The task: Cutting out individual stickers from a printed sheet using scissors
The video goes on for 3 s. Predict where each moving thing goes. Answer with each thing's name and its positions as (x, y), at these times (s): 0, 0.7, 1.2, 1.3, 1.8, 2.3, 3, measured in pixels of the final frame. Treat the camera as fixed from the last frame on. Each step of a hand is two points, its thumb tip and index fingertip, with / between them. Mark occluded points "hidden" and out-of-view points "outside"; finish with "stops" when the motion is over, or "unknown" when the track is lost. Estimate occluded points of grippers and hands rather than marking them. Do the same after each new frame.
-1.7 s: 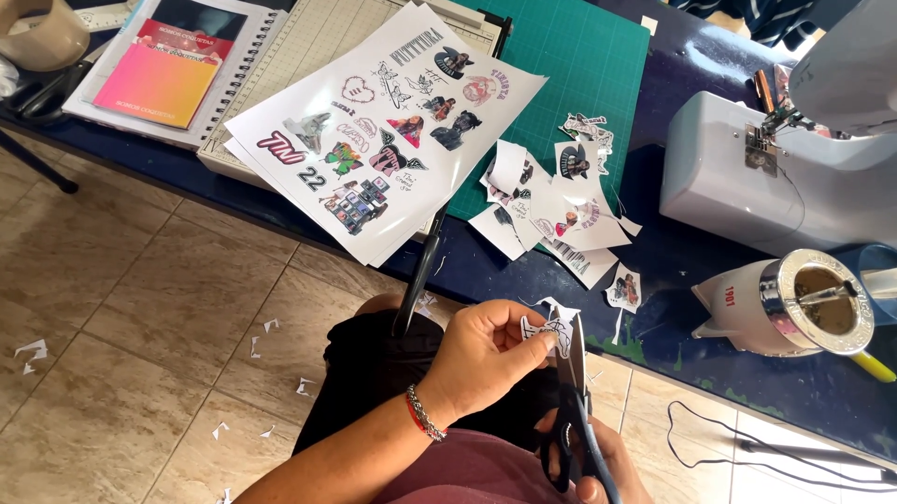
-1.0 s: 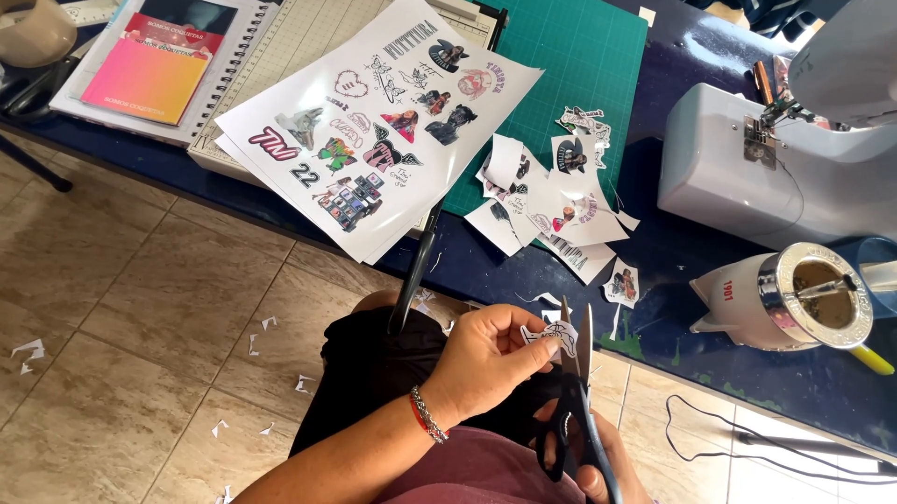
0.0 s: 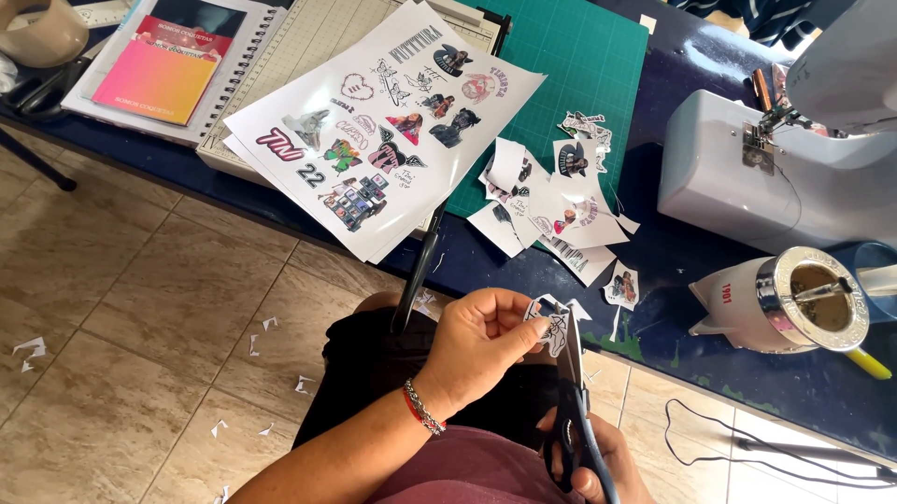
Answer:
black-and-white lettering sticker: (551, 328) (558, 343) (575, 348) (575, 348) (562, 343) (560, 350) (571, 352)
left hand: (544, 324)/(537, 314) (553, 335)/(544, 328) (565, 345)/(550, 342) (565, 345)/(550, 342) (552, 332)/(546, 328) (553, 335)/(549, 333) (559, 343)/(552, 340)

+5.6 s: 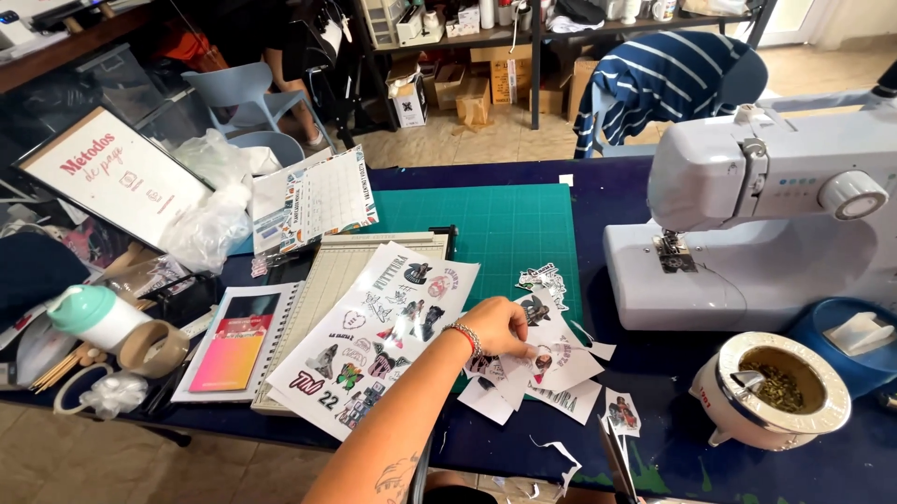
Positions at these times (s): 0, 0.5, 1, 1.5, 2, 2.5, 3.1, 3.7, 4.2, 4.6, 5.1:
small white printed sticker: hidden hidden (562, 418) (568, 491) (579, 499) (582, 502) (580, 503) outside outside outside outside
left hand: (539, 356)/(520, 343) (535, 329)/(530, 335) (560, 418)/(557, 415) (567, 494)/(556, 491) (578, 503)/(566, 502) outside/(568, 502) outside/(570, 502) outside outside outside outside

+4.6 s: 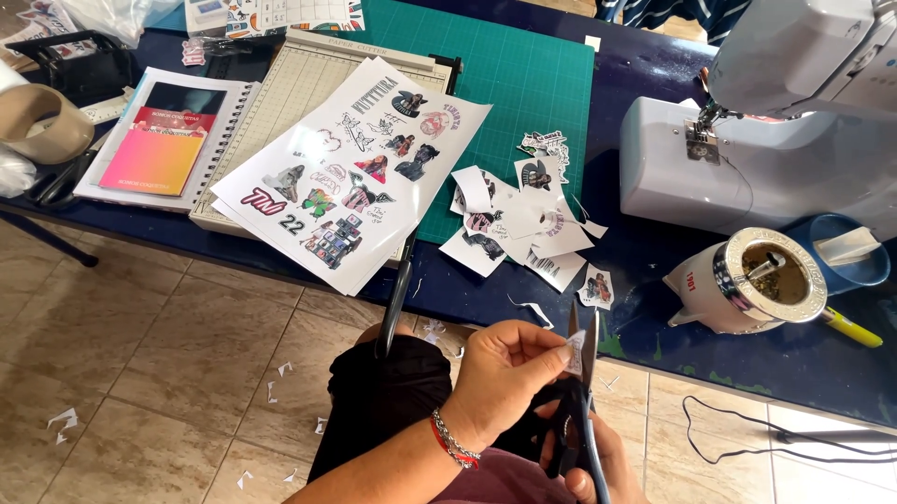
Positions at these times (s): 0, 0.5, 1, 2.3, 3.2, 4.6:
small white printed sticker: (575, 353) (577, 354) (574, 352) (544, 328) (552, 335) (553, 339)
left hand: (570, 351)/(563, 347) (574, 355)/(566, 351) (570, 351)/(562, 346) (543, 325)/(538, 316) (549, 332)/(543, 323) (554, 340)/(542, 319)

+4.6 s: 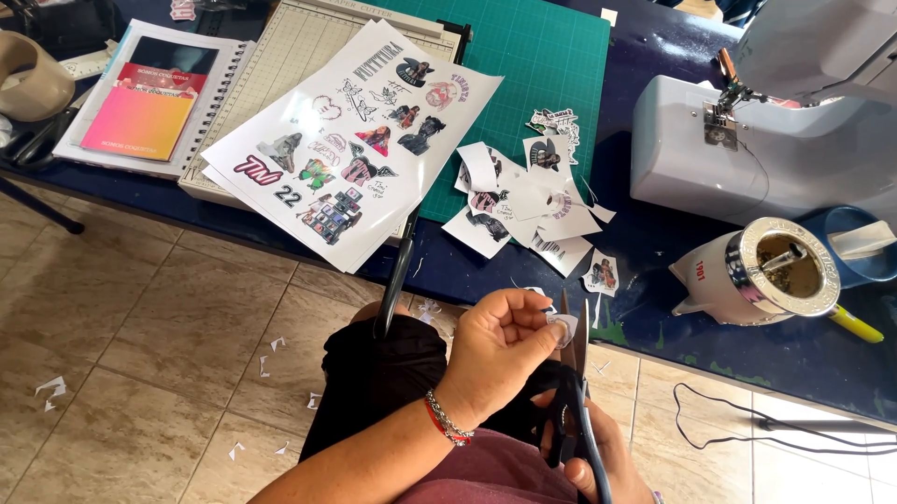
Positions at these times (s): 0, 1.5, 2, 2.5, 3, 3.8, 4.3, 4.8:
left hand: (563, 330)/(551, 308) (562, 324)/(549, 314) (561, 323)/(551, 315) (568, 333)/(557, 323) (563, 328)/(551, 318) (564, 329)/(552, 315) (569, 337)/(560, 330) (562, 332)/(562, 324)

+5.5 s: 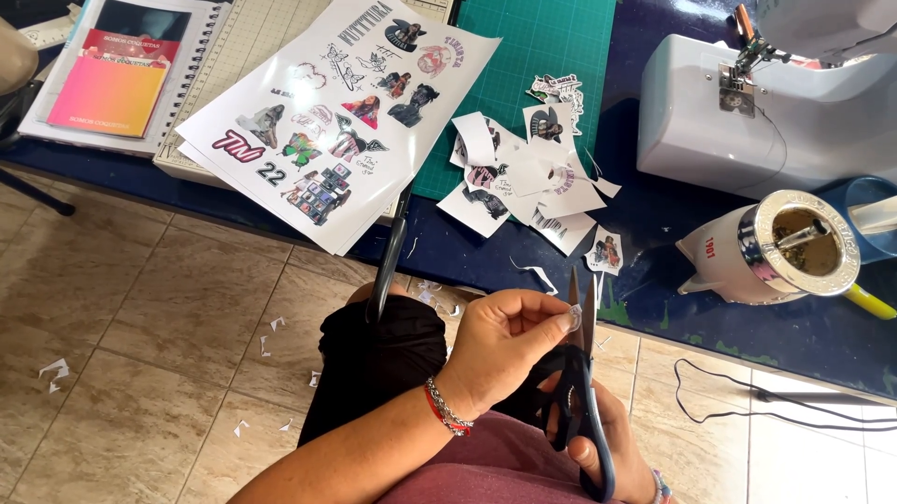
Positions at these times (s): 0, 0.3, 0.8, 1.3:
left hand: (572, 321)/(570, 313) (560, 312)/(556, 304) stops

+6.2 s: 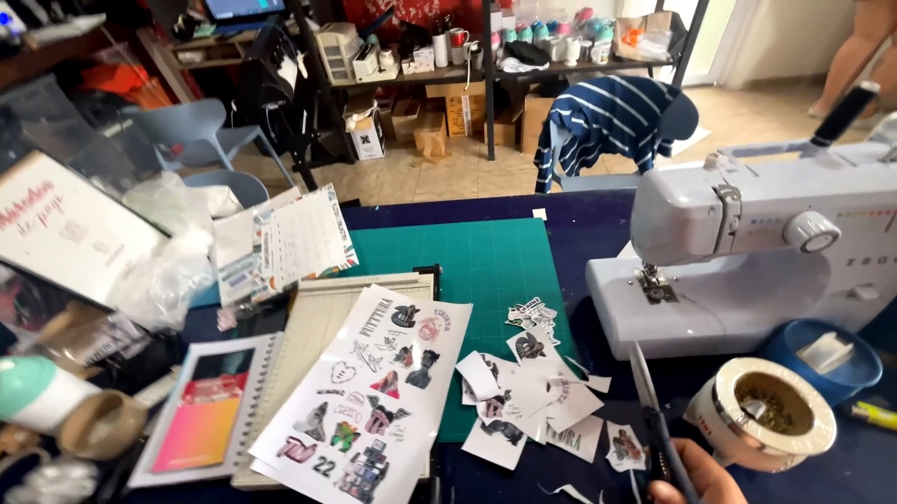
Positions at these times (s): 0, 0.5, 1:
dark-handled scissors: (655, 420) (634, 432) (636, 444)
right hand: (645, 477)/(643, 453) (633, 489)/(674, 457) (643, 502)/(686, 475)

